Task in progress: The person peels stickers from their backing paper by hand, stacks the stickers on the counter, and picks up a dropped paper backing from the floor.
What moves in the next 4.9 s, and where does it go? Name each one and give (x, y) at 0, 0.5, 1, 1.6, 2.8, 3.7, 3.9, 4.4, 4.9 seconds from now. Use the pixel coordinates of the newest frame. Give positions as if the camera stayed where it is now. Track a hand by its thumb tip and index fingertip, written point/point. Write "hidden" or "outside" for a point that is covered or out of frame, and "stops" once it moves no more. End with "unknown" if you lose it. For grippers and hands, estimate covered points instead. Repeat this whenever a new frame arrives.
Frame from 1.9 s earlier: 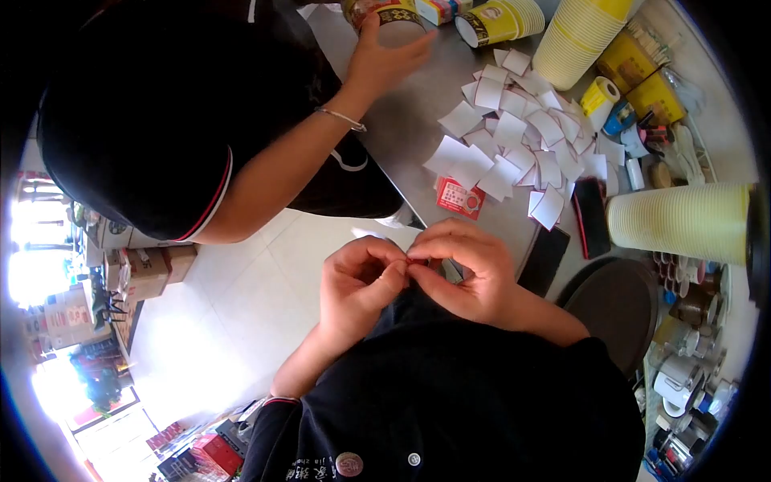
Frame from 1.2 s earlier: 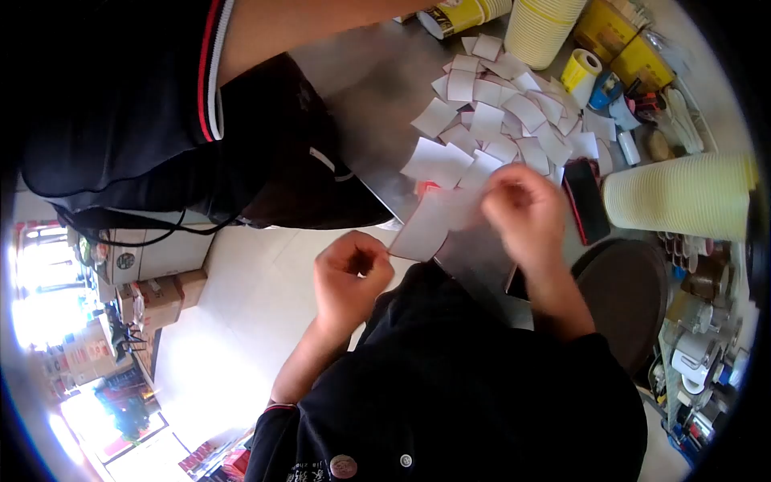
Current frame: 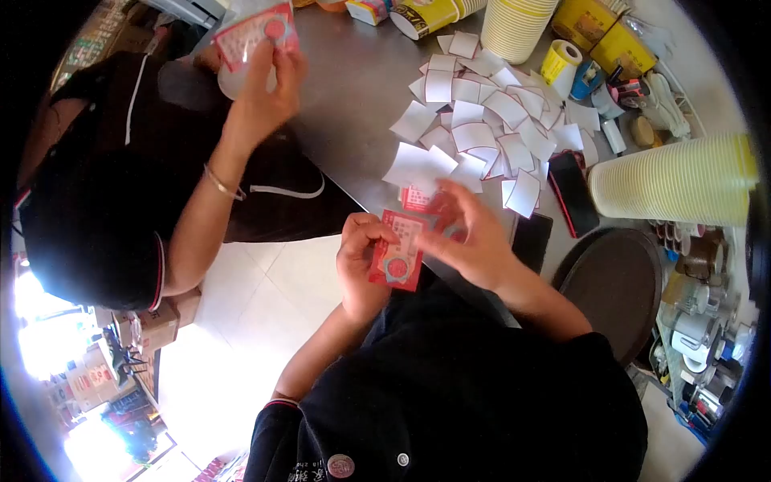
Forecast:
red sticker: (399, 251) (383, 261) (372, 276) (353, 278) (512, 145) (365, 167) (287, 107) hidden hidden
red sticker: (419, 199) (419, 199) (419, 199) (419, 199) (409, 193) (379, 213) (383, 231) (392, 232) (383, 247)
left hand: (402, 246)/(396, 231) (350, 294)/(361, 283) (343, 305)/(350, 298) (353, 303)/(357, 299) (455, 222)/(462, 200) (377, 225)/(382, 212) (363, 245)/(364, 232) (364, 290)/(364, 270) (363, 307)/(363, 294)
right hand: (429, 230)/(443, 180) (403, 254)/(403, 193) (395, 264)/(394, 204) (379, 294)/(373, 267) (534, 173)/(538, 159) (425, 198)/(432, 187) (407, 211)/(419, 186) (386, 245)/(384, 230) (377, 269)/(374, 245)

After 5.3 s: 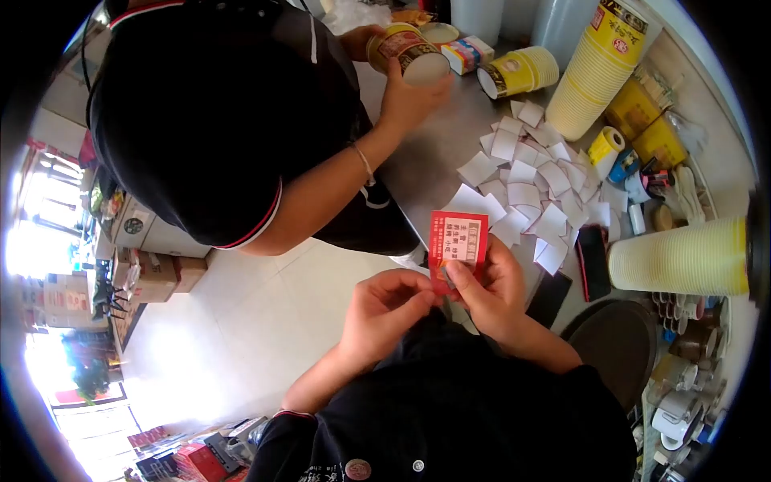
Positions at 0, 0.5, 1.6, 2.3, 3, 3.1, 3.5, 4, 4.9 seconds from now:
red sticker: (458, 252) (456, 249) (458, 248) (457, 249) (428, 260) (426, 260) (422, 266) (485, 166) (413, 85)
left hand: (429, 297)/(432, 288) (436, 295)/(438, 285) (430, 288)/(433, 282) (428, 289)/(432, 285) (426, 284)/(428, 278) (429, 284)/(430, 277) (421, 283)/(421, 277) (485, 245)/(480, 237) (472, 243)/(474, 233)
right hand: (452, 265)/(454, 245) (453, 261)/(454, 242) (452, 263)/(453, 241) (449, 265)/(452, 246) (440, 286)/(441, 268) (441, 286)/(441, 269) (447, 275)/(447, 267) (519, 207)/(526, 198) (461, 213)/(452, 204)

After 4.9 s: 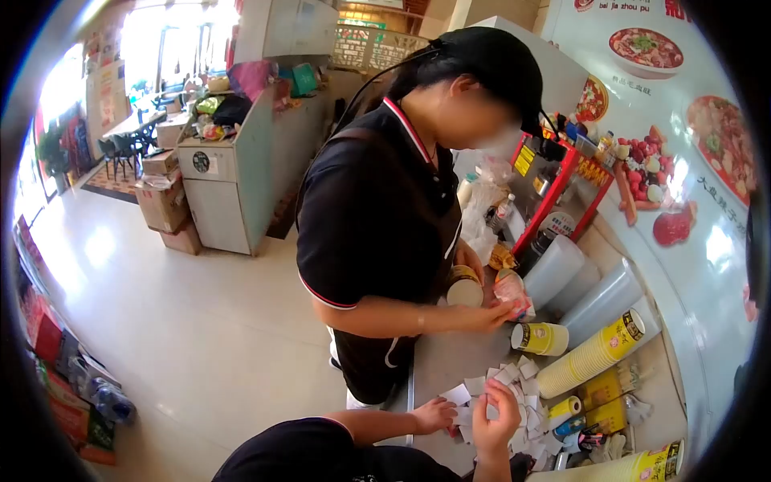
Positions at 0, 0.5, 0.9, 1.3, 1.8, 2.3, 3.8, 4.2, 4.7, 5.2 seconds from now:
red sticker: (443, 424) (443, 424) (443, 424) (443, 424) (449, 424) (451, 423) (403, 422) (408, 435) (530, 432) (525, 423)
white backing paper: hidden hidden hidden hidden hidden hidden hidden (393, 405) (464, 426) (494, 399)
left hand: (444, 425)/(449, 420) (431, 429)/(441, 428) (434, 431)/(443, 430) (442, 427)/(449, 425) (439, 435)/(454, 425) (449, 430)/(458, 427) (392, 435)/(397, 437) (404, 440)/(406, 438) (455, 417)/(455, 414) (447, 430)/(459, 424)
right hand: (488, 396)/(489, 389) (473, 449)/(477, 444) (462, 453)/(471, 447) (468, 430)/(480, 424) (494, 416)/(498, 416) (494, 431)/(505, 427) (414, 430)/(424, 423) (410, 448)/(419, 442) (540, 445)/(542, 442) (532, 439)/(537, 436)

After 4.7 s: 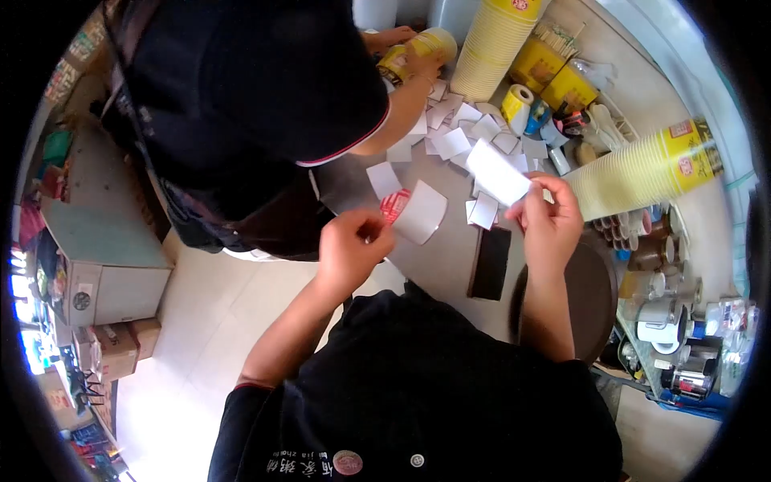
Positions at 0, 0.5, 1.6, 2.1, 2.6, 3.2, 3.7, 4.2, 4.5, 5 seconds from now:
red sticker: (498, 172) (480, 165) (377, 170) (377, 165) (380, 162) (350, 160) hidden hidden hidden hidden
red sticker: (395, 205) (410, 205) (371, 251) (361, 261) (364, 260) (357, 263) (377, 255) (369, 268) (369, 269) (361, 309)
white backing paper: (420, 212) (428, 150) stops
left hand: (389, 232)/(384, 228) (411, 226)/(416, 209) (368, 276)/(369, 248) (369, 288)/(344, 249) (374, 286)/(375, 277) (362, 282)/(368, 285) (364, 303)/(369, 293) (357, 311)/(360, 305) (355, 315)/(362, 306) (362, 311)/(364, 307)
right hand: (527, 186)/(525, 181) (509, 180)/(510, 172) (407, 203)/(409, 194) (401, 197)/(402, 189) (404, 195)/(404, 186) (382, 197)/(384, 178) (386, 245)/(377, 241) (379, 255)/(370, 249) (377, 257)/(370, 254) (374, 316)/(370, 301)

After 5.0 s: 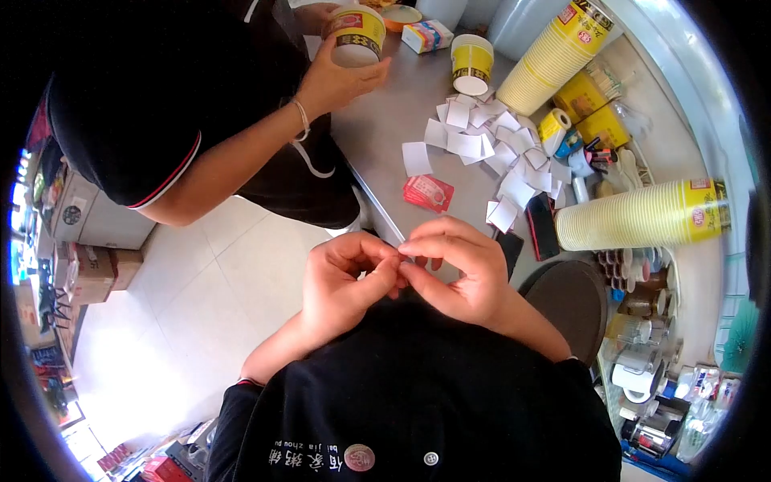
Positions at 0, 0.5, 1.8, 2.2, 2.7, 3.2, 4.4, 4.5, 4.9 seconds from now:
red sticker: (401, 254) (491, 212) (505, 144) (393, 28) (393, 28) (393, 28) (393, 28) (393, 28) hidden
red sticker: (428, 193) (428, 193) (439, 183) (438, 203) (486, 230) (484, 241) (448, 248) (449, 250) (459, 245)
white backing paper: hidden (443, 236) (464, 244) stops
white backing paper: hidden hidden hidden hidden hidden hidden (412, 223) (414, 223) (443, 215)
left hand: (394, 262)/(396, 259) (416, 255)/(413, 253) (447, 199)/(454, 196) (430, 219)/(433, 205) (433, 248)/(444, 243) (437, 261)/(443, 261) (447, 256)/(442, 256) (446, 256)/(441, 256) (451, 254)/(449, 251)
right hand: (408, 268)/(410, 250) (507, 215)/(508, 207) (516, 183)/(525, 174) (475, 190)/(485, 177) (481, 233)/(468, 233) (479, 244)/(467, 242) (455, 258)/(459, 246) (456, 256)/(459, 246) (470, 248)/(473, 240)

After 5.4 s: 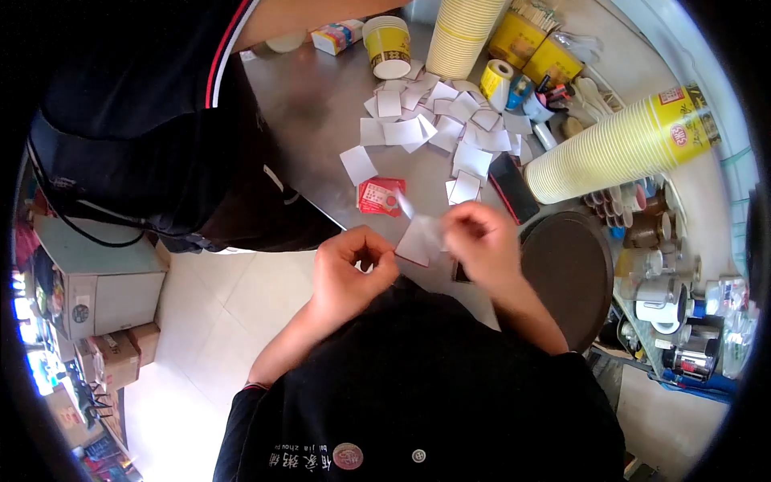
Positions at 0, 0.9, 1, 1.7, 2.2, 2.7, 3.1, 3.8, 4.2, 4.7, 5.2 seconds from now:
red sticker: (418, 214) (353, 167) (319, 146) hidden hidden hidden hidden hidden hidden hidden hidden
red sticker: (381, 196) (378, 199) (378, 199) (380, 198) (399, 204) (395, 215) (379, 235) (375, 260) (466, 162) (331, 139) (230, 74)
white backing paper: (414, 245) hidden hidden (412, 203) stops
white backing paper: hidden hidden hidden hidden hidden hidden hidden (330, 247) (385, 220) hidden hidden
left hand: (389, 255)/(388, 253) (376, 215)/(379, 196) (374, 215)/(377, 199) (375, 212)/(378, 204) (376, 223)/(374, 205) (369, 261)/(373, 251) (371, 269)/(375, 263) (374, 271)/(373, 268) (375, 235)/(371, 234) (355, 195)/(363, 187) (371, 215)/(381, 207)
right hand: (452, 228)/(448, 221) (400, 186)/(402, 174) (388, 196)/(388, 184) (421, 222)/(419, 214) (411, 217)/(411, 217) (409, 229)/(414, 228) (397, 246)/(400, 229) (390, 270)/(385, 259) (478, 165)/(480, 159) (387, 157)/(388, 142) (394, 197)/(394, 171)

